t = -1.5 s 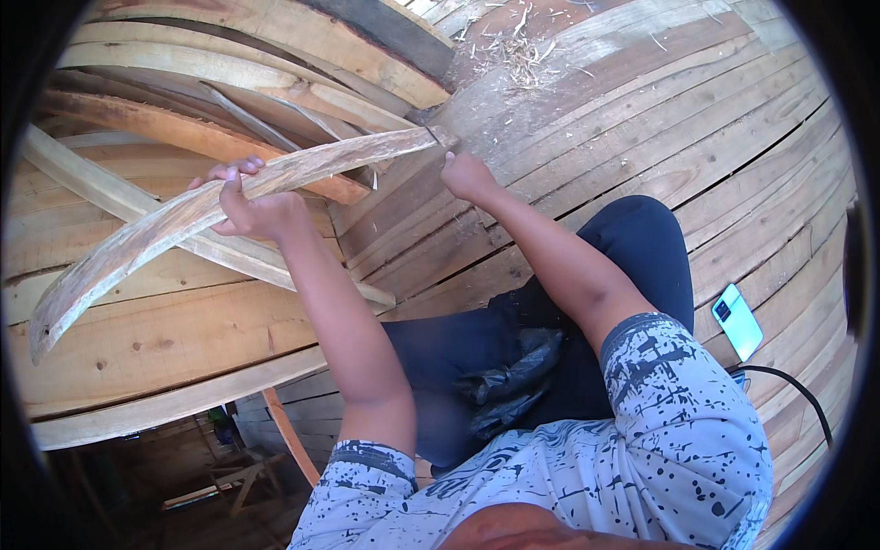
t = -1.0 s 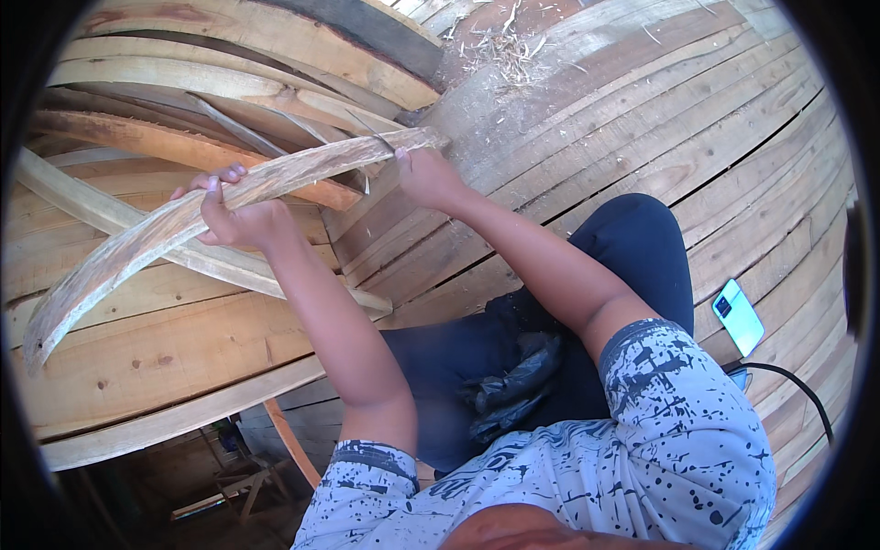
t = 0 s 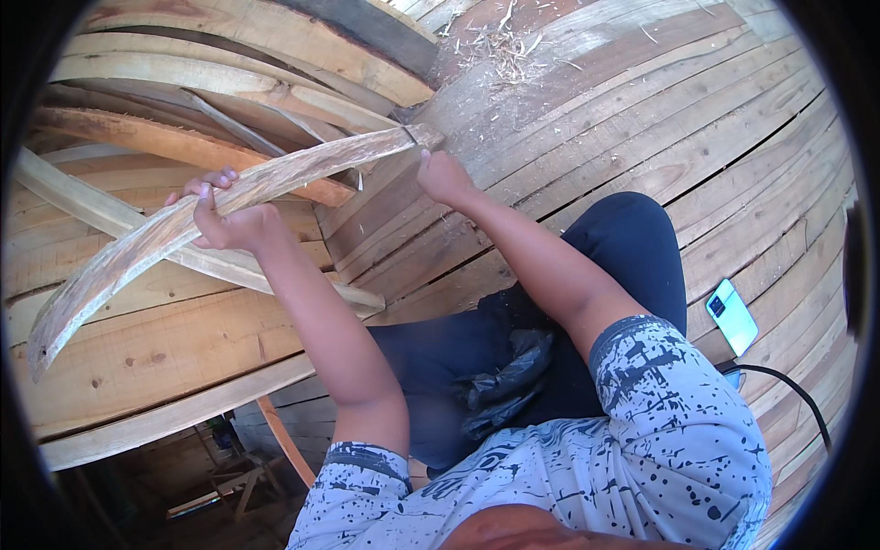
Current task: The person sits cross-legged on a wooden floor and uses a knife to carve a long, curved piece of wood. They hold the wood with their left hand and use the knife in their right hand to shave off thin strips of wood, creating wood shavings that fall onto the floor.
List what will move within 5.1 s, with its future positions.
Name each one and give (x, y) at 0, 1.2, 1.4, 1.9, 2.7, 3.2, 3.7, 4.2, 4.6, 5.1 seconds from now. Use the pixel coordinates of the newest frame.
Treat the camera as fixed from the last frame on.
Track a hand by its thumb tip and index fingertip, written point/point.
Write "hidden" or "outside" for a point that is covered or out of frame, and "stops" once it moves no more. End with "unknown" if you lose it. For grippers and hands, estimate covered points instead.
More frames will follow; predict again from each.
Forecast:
long curved piece of wood: (213, 205) (216, 205) (213, 205) (213, 208) (210, 210) (210, 204) (208, 202) (204, 208) (221, 251) (227, 279)
carving knife: (419, 147) (381, 150) (408, 147) (394, 151) (418, 153) (425, 145) (427, 146) (430, 132) (390, 159) (397, 164)
left hand: (208, 189)/(174, 196) (201, 192)/(177, 206) (196, 193)/(177, 211) (193, 196)/(180, 218) (196, 194)/(174, 214) (193, 195)/(176, 220) (196, 189)/(173, 213) (217, 190)/(181, 197) (243, 222)/(203, 231) (255, 241)/(216, 252)
right hand: (415, 152)/(423, 172) (403, 155)/(415, 172) (407, 153)/(417, 166) (406, 156)/(417, 168) (420, 156)/(424, 170) (428, 157)/(437, 157) (430, 155)/(438, 152) (435, 145)/(435, 153) (395, 173)/(409, 191) (408, 167)/(426, 188)

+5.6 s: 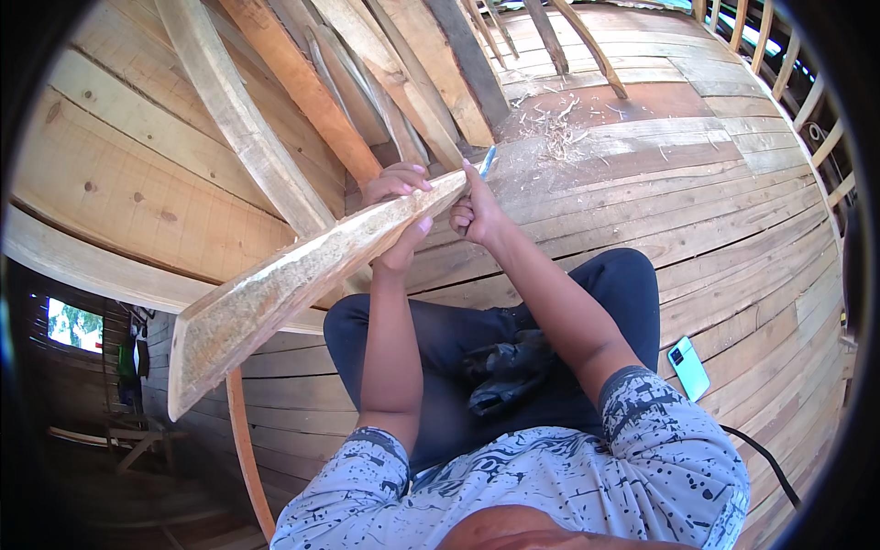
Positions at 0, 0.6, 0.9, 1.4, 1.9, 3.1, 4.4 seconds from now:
long curved piece of wood: (382, 224) (505, 20) (440, 8) (350, 150) (341, 171) (370, 195) (356, 196)
carving knife: (483, 172) outside outside (344, 147) (505, 205) (443, 197) (457, 202)
left hand: (427, 219)/(400, 184) (503, 261)/(511, 235) (455, 217)/(448, 180) (396, 161)/(372, 144) (362, 160)/(341, 144) (366, 212)/(371, 184) (309, 222)/(341, 182)
right hand: (469, 159)/(462, 194) outside (417, 21)/(460, 15) (358, 168)/(375, 129) (504, 204)/(505, 222) (463, 202)/(469, 227) (463, 201)/(467, 222)

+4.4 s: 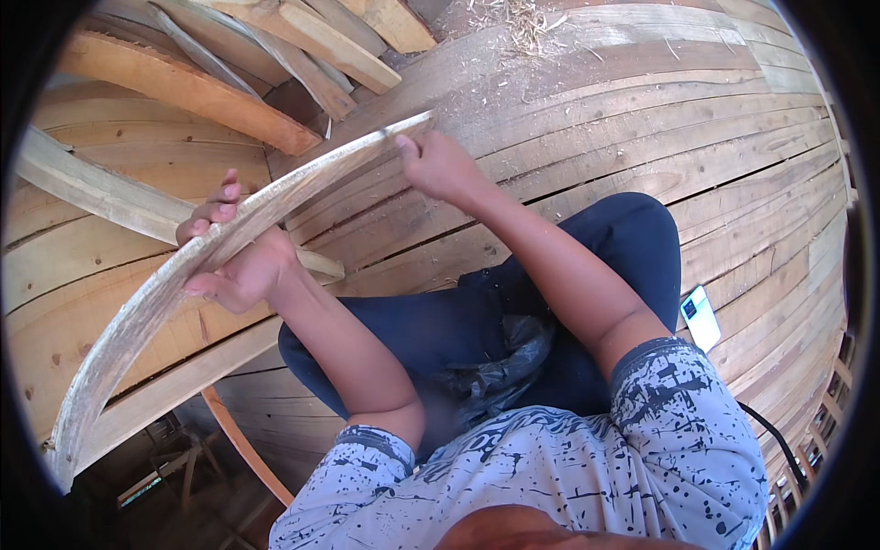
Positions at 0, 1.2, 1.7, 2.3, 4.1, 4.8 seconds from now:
long curved piece of wood: (228, 236) (241, 255) (235, 253) (213, 249) stops
carving knife: (395, 143) (427, 122) (422, 124) (401, 137) (395, 140) (385, 149)
left hand: (187, 316)/(201, 227) (210, 350)/(231, 242) (201, 341)/(224, 235) (222, 234)/(184, 192) (209, 218)/(201, 229) (209, 218)/(204, 230)
right hand: (402, 141)/(416, 165) (421, 137)/(436, 160) (419, 137)/(433, 158) (407, 137)/(415, 158) (393, 164)/(409, 175) (409, 150)/(424, 166)

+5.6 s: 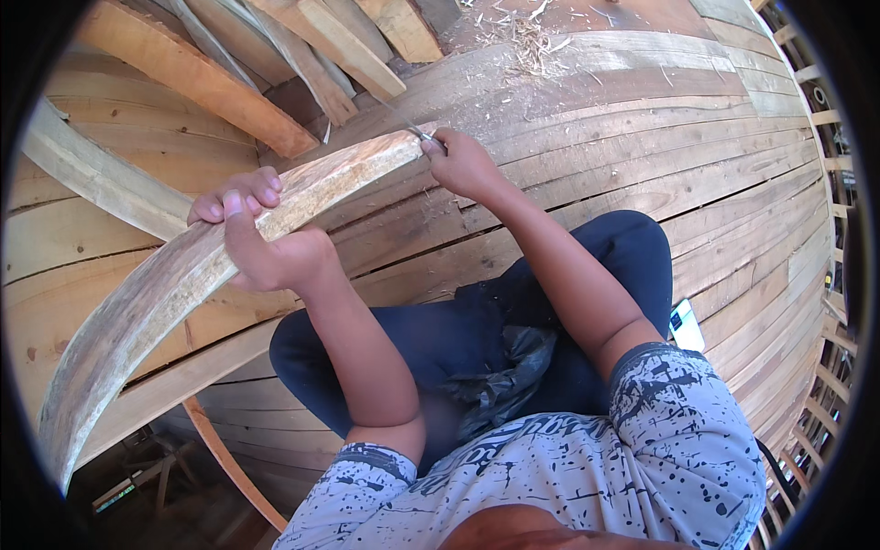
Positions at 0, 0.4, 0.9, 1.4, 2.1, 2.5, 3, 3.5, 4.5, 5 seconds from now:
carving knife: (426, 137) (416, 135) (408, 133) (405, 134) (433, 132) (398, 143) (395, 147) (412, 139) (387, 151) (421, 141)
right hand: (428, 145)/(434, 152) (439, 136)/(436, 158) (414, 145)/(445, 177) (416, 138)/(448, 176) (443, 137)/(457, 168) (418, 151)/(426, 178) (416, 161)/(421, 175) (427, 153)/(435, 171) (416, 170)/(424, 190) (431, 158)/(439, 173)

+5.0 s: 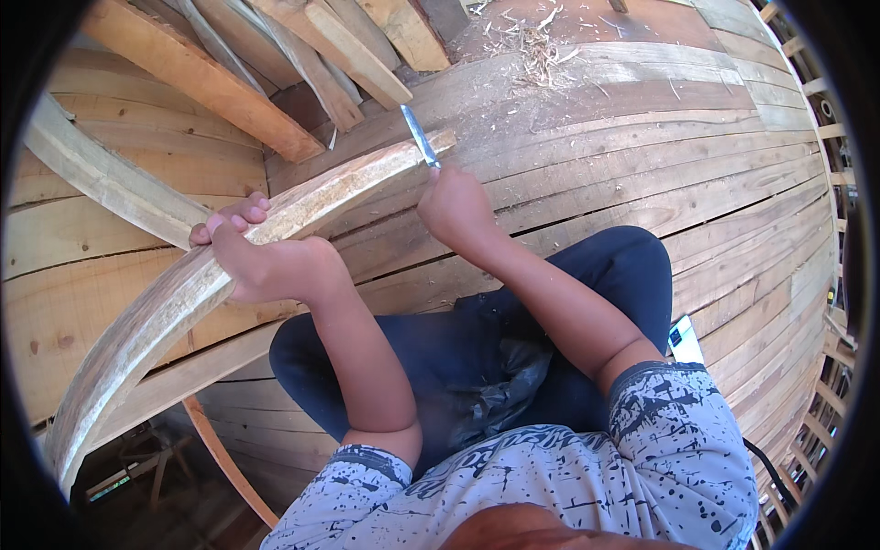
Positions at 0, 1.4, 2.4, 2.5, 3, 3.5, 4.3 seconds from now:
carving knife: (426, 150) (417, 146) (411, 147) (447, 143) (438, 138) (419, 141) (408, 150)

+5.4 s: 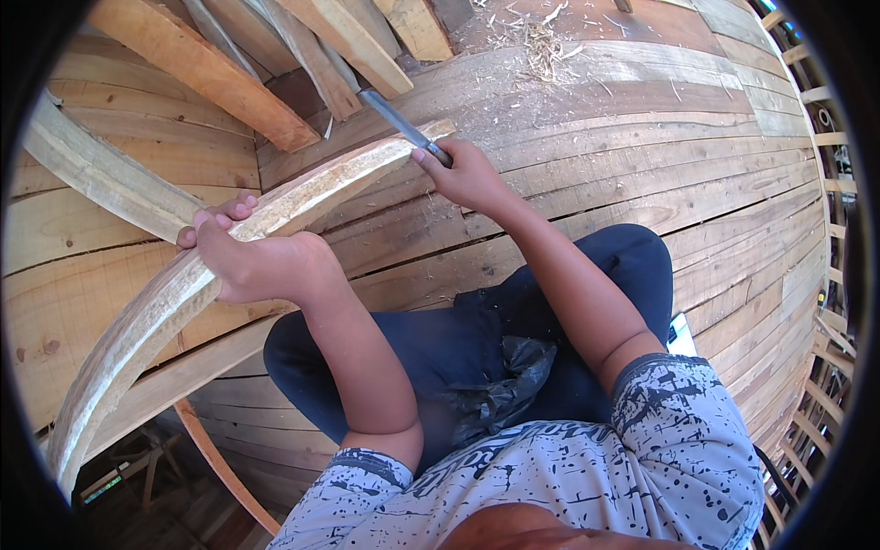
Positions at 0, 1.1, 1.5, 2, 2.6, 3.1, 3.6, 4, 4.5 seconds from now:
long curved piece of wood: (220, 247) (215, 234) (215, 237) (210, 238) (185, 187) (214, 30) outside outside outside
carving knife: (419, 140) (411, 156) (407, 156) (440, 137) (393, 131) (423, 118) (430, 113) (441, 117) (439, 118)
left hand: (207, 215)/(201, 218) (204, 209)/(195, 221) (200, 208)/(195, 221) (215, 203)/(199, 216) (222, 131)/(197, 147) outside outside outside outside
right hand: (414, 155)/(442, 175) (424, 177)/(436, 184) (422, 178)/(438, 185) (453, 154)/(466, 158) (414, 147)/(423, 158) (428, 123)/(432, 138) (437, 126)/(436, 140) (442, 129)/(443, 144) (443, 129)/(447, 141)

